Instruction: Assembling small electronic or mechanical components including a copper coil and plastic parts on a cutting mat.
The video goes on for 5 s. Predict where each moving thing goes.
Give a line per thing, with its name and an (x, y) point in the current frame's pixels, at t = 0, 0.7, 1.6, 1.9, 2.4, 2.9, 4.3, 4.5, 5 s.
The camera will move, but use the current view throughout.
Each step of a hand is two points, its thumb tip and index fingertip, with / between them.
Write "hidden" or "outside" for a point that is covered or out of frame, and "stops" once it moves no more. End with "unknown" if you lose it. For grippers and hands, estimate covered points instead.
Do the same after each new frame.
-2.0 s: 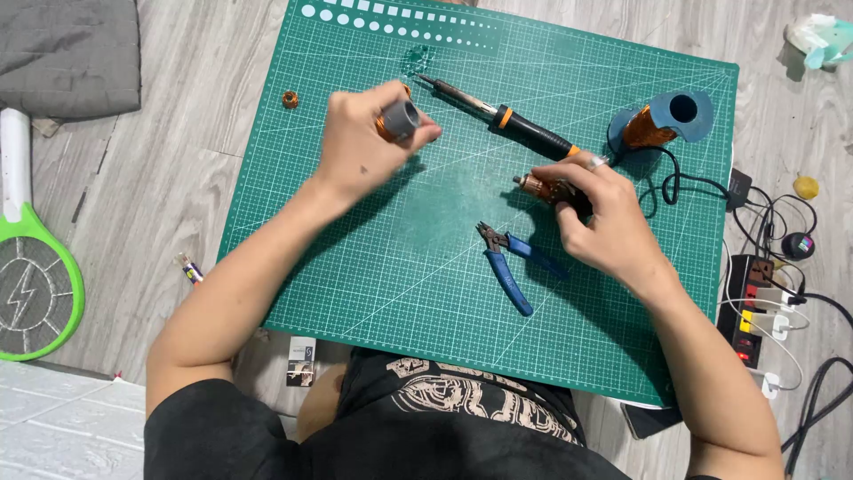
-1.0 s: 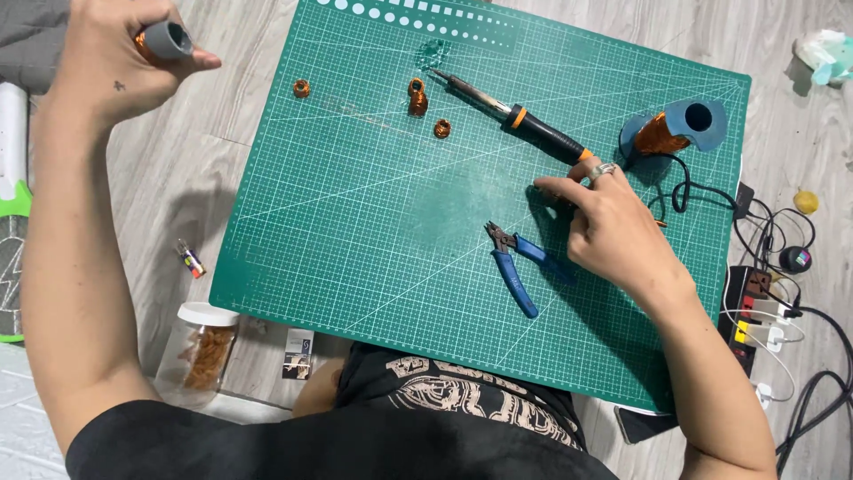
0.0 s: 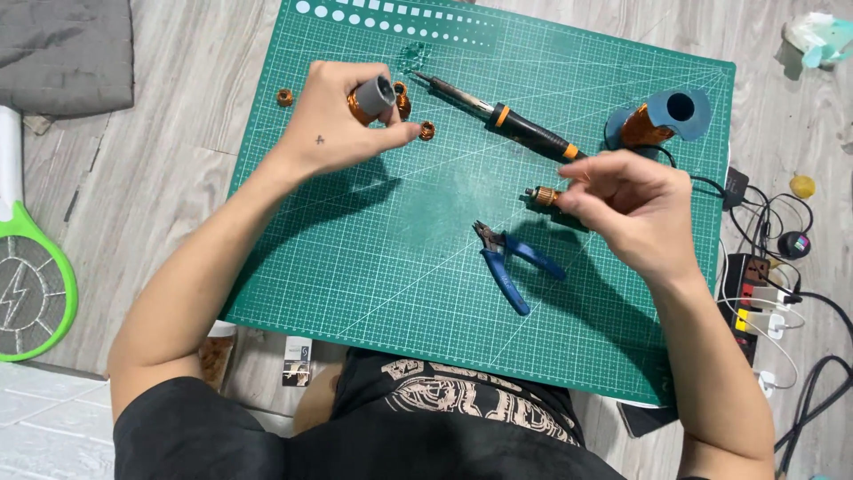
gray plastic tube wound with copper wire: (369, 100) (320, 65) (211, 16) (398, 51) (376, 15) (530, 128) (511, 246) (507, 246) (492, 199)
left hand: (414, 129)/(384, 125) (374, 61)/(322, 87) (295, 16)/(283, 20) (449, 62)/(413, 91) (418, 15)/(397, 36) (583, 130)/(537, 150) (505, 267)/(534, 233) (503, 266)/(535, 216) (497, 224)/(499, 189)
right hand: (569, 194)/(568, 172) (678, 148)/(668, 156) (626, 169)/(611, 116) (617, 239)/(625, 182) (700, 257)/(645, 208) (529, 205)/(529, 144) (549, 177)/(548, 164) (553, 179)/(555, 172) (528, 212)/(532, 209)

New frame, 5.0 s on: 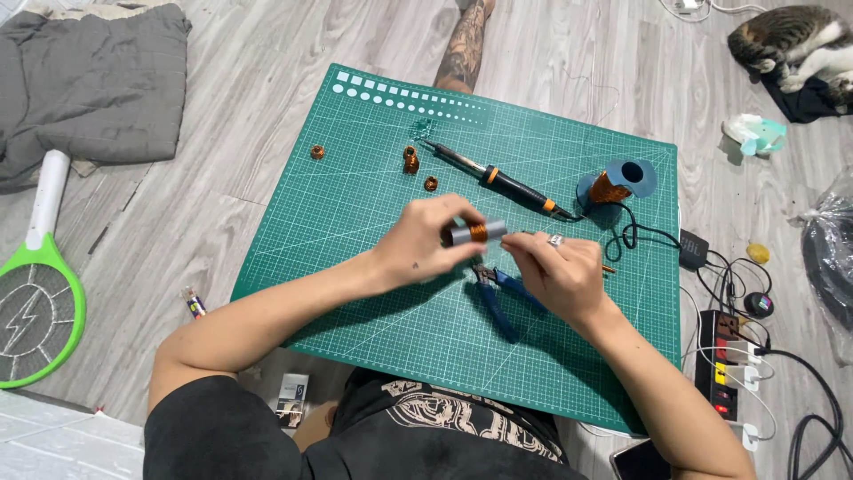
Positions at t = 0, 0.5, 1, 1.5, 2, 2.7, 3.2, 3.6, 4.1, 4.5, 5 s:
gray plastic tube wound with copper wire: (477, 233) (488, 238) (484, 247) (487, 215) (488, 248) (494, 269) (487, 215) (490, 248) (493, 233) (488, 231) (491, 267)
left hand: (482, 254)/(482, 226) (482, 255)/(496, 224) (476, 265)/(489, 238) (478, 230)/(478, 204) (481, 263)/(492, 238) (481, 270)/(495, 248) (477, 228)/(478, 202) (479, 262)/(489, 240) (480, 234)/(486, 216) (481, 246)/(484, 224) (480, 268)/(490, 249)
right hand: (506, 243)/(509, 241) (504, 253)/(494, 245) (507, 238)/(508, 231) (505, 254)/(490, 242) (508, 242)/(506, 235) (508, 246)/(502, 236) (501, 261)/(486, 242) (511, 239)/(507, 228) (506, 257)/(492, 247) (501, 248)/(501, 242) (508, 243)/(505, 235)

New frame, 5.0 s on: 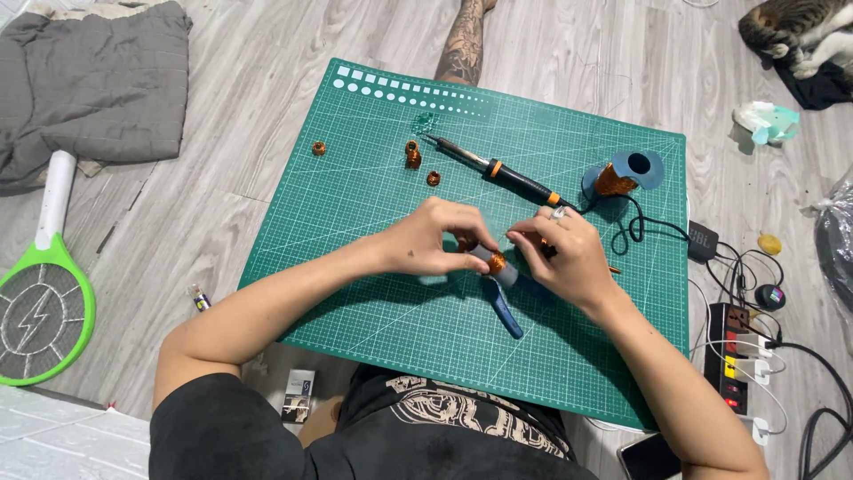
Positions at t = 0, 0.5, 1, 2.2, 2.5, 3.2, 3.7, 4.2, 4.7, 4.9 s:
gray plastic tube wound with copper wire: (494, 264) (490, 211) (495, 229) (480, 215) (478, 211) (454, 191) (420, 142) (381, 111) (292, 66) (274, 64)
motor armature with copper windings: (556, 252) (556, 252) (556, 252) (546, 270) (549, 268) (536, 229) (534, 227) (542, 221) (563, 224) (563, 228)
left hand: (484, 265)/(493, 245) (483, 220)/(480, 202) (482, 219)/(497, 210) (494, 227)/(491, 216) (490, 222)/(488, 214) (477, 198)/(478, 196) (438, 145)/(427, 137) (403, 109)/(386, 98) (307, 66)/(282, 55) (292, 67)/(267, 52)
right hand: (512, 239)/(509, 231) (499, 251)/(491, 235) (500, 249)/(497, 240) (525, 292)/(516, 241) (539, 291)/(526, 249) (525, 243)/(514, 210) (524, 245)/(518, 206) (538, 237)/(531, 206) (566, 234)/(561, 211) (565, 242)/(560, 215)

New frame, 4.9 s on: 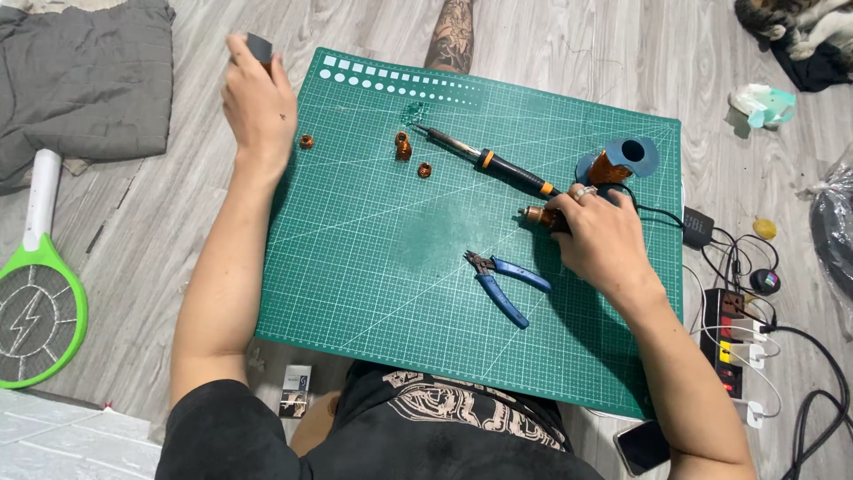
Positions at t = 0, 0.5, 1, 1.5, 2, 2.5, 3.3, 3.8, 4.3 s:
gray plastic tube wound with copper wire: (259, 53) (451, 177) (452, 186) (405, 134) (478, 274) (489, 286) (482, 210) (490, 228) (486, 208)
motor armature with copper windings: (558, 220) (559, 234) (546, 267) stops
left hand: (277, 56)/(250, 41) (472, 190)/(458, 180) (477, 193)/(459, 180) (415, 118)/(423, 131) (473, 271)/(488, 263) (486, 296)/(505, 256) (478, 222)/(489, 199) (490, 243)/(490, 221) (476, 218)/(486, 194)
right hand: (561, 233)/(555, 206) (555, 235)/(554, 214) (503, 278)/(503, 274) (508, 233)/(509, 231) (518, 213)/(515, 207) (529, 201)/(527, 196) (506, 240)/(501, 237) (509, 229)/(518, 230) (507, 240)/(501, 235)

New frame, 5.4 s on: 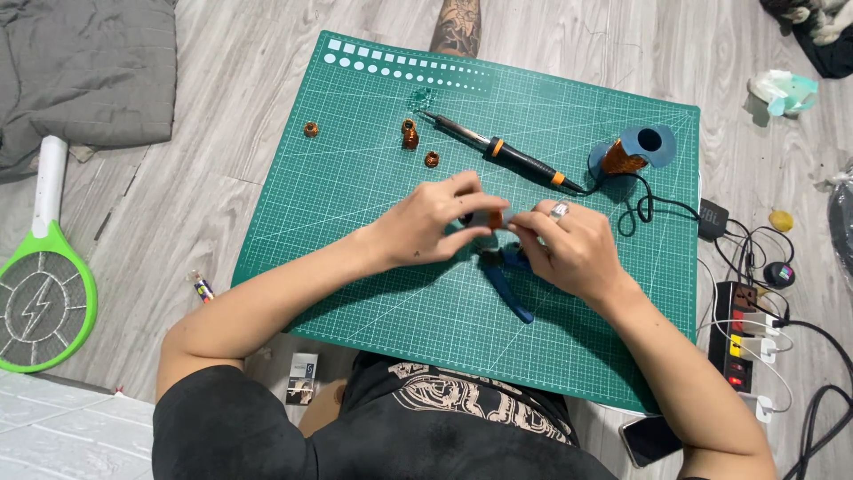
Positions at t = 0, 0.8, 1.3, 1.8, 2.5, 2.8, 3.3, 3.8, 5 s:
gray plastic tube wound with copper wire: (492, 219) (490, 228) (497, 209) (490, 214) (484, 199) (459, 165) (427, 127) (421, 135) (296, 42)
motor armature with copper windings: hidden hidden hidden hidden (548, 253) (558, 222) (545, 229) (538, 226) (562, 217)
left hand: (486, 237)/(504, 205) (482, 241)/(504, 214) (492, 223)/(501, 194) (499, 232)/(500, 195) (497, 210)/(503, 181) (473, 174)/(474, 147) (441, 131)/(439, 105) (433, 137)/(434, 121) (300, 43)/(297, 27)
right hand: (514, 224)/(517, 221) (502, 228)/(508, 222) (508, 232)/(508, 219) (507, 233)/(512, 228) (540, 273)/(550, 239) (536, 239)/(556, 213) (532, 243)/(546, 221) (525, 234)/(538, 209) (558, 228)/(571, 206)

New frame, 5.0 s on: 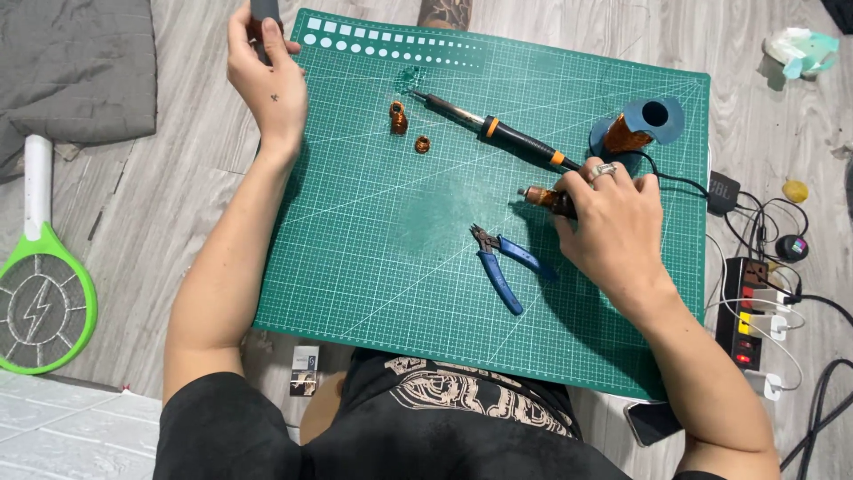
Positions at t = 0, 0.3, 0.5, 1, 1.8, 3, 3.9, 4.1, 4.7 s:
gray plastic tube wound with copper wire: (264, 20) (237, 22) (233, 19) (213, 17) (402, 83) (406, 99) (499, 215) (493, 228) (487, 200)
left hand: (268, 21)/(264, 3) (241, 17)/(236, 2) (237, 18)/(233, 4) (216, 19)/(220, 9) (383, 80)/(418, 84) (409, 109)/(408, 79) (499, 235)/(521, 203) (490, 248)/(509, 216) (483, 220)/(497, 184)
right hand: (556, 213)/(569, 190) (557, 216)/(573, 191) (564, 218)/(587, 196) (569, 224)/(565, 199) (553, 202)/(562, 160) (577, 203)/(588, 168) (526, 217)/(522, 205) (524, 217)/(520, 205) (500, 228)/(496, 217)

